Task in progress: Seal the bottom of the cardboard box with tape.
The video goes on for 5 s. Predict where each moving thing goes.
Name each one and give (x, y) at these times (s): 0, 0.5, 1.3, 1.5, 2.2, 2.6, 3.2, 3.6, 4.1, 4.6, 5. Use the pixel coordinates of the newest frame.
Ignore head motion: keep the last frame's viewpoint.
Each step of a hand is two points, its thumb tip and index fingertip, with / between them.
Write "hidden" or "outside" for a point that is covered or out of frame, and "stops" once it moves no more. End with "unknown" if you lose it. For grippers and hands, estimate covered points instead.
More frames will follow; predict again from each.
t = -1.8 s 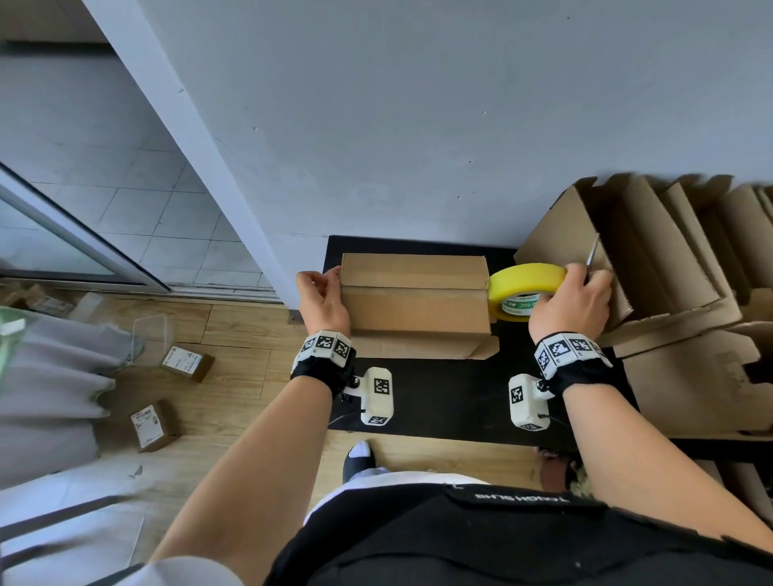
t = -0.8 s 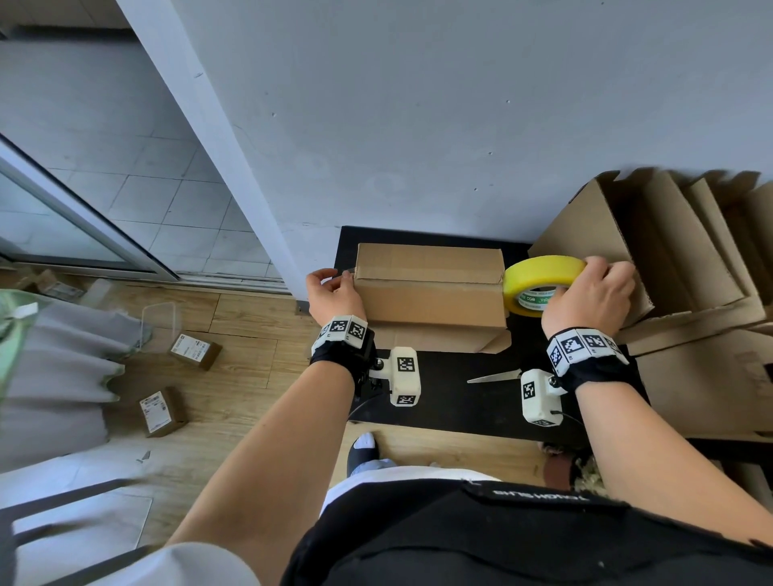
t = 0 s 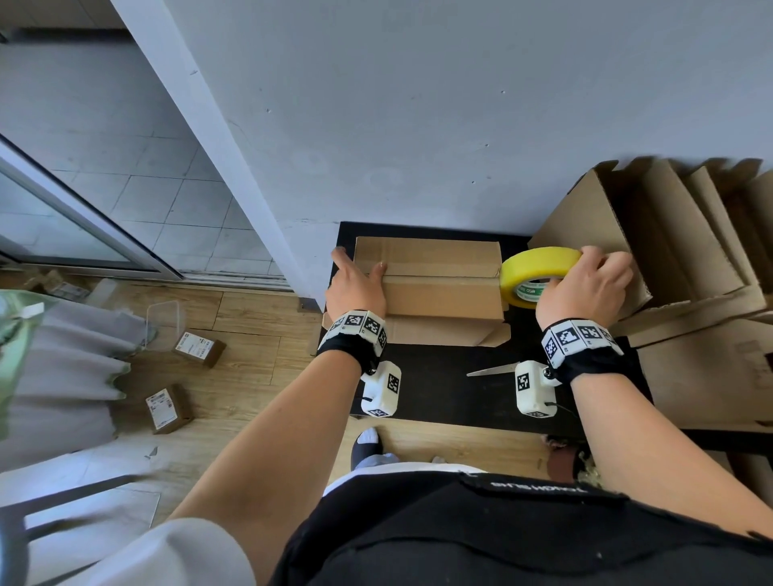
yellow tape roll: (540, 277) (544, 276) (546, 276) (549, 275) (550, 280) (555, 281) (547, 285) (573, 308) stops
black-handled scissors: (513, 369) (513, 369) (513, 369) (513, 369) (513, 369) (513, 369) (513, 369) (513, 369) (514, 362) (535, 370) (537, 347)
left hand: (379, 262)/(346, 257) (402, 264)/(353, 239) (452, 261)/(404, 231) (465, 267)/(431, 227) (505, 266)/(473, 236) stops
right hand: (559, 285)/(586, 259) (555, 287)/(586, 260) (553, 289)/(583, 264) (549, 290)/(580, 266) (538, 293)/(538, 263) (522, 294)/(527, 258) (519, 311)/(526, 263) (552, 353)/(537, 347) (541, 372)/(536, 360) (538, 392)/(546, 389) (531, 348)/(526, 383)

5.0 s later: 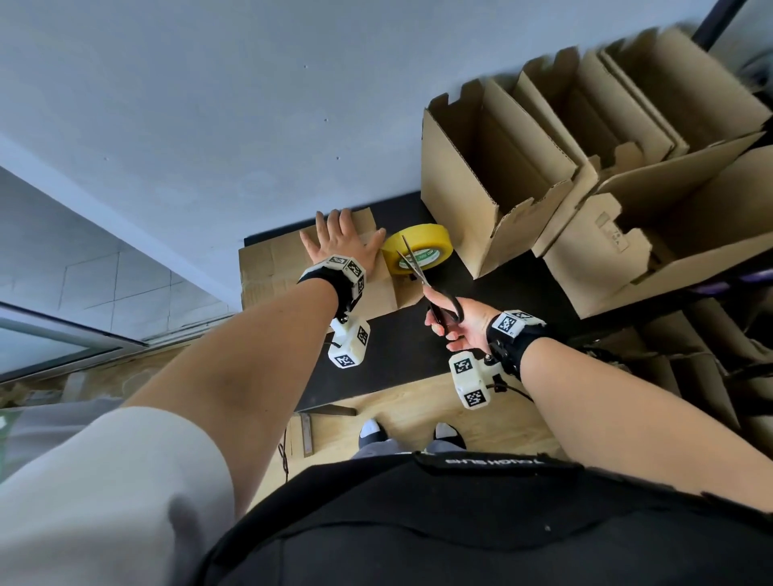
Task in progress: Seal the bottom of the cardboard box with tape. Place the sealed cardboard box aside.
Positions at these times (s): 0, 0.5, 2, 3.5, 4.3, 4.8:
small brown cardboard box: (314, 268) (313, 269) (313, 268) (290, 250) (293, 284) (294, 275)
black-handled scissors: (428, 288) (409, 289) (408, 289) hidden (372, 298) (372, 298)
left hand: (379, 230)/(344, 212) (379, 232)/(345, 214) (348, 216)/(335, 206) (178, 216)/(192, 243) (239, 250)/(237, 308) (251, 253)/(248, 281)
right hand: (420, 290)/(429, 323) (406, 277)/(412, 317) (414, 306)/(430, 311) (356, 167)/(365, 197) (372, 305)/(373, 294) (326, 241)/(333, 211)

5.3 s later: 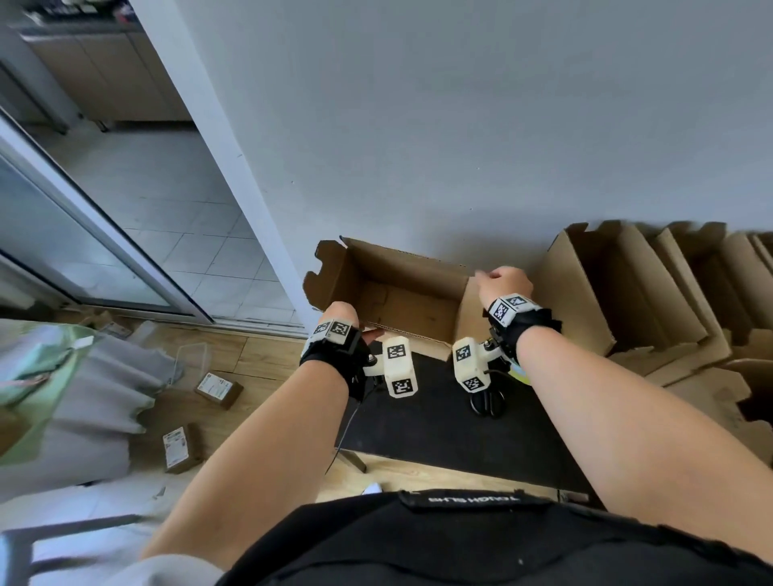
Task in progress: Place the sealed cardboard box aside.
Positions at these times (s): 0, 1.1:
small brown cardboard box: (396, 300) (460, 265)
left hand: (381, 310)/(375, 326) (436, 244)/(435, 277)
right hand: (479, 270)/(484, 287) (536, 270)/(532, 265)

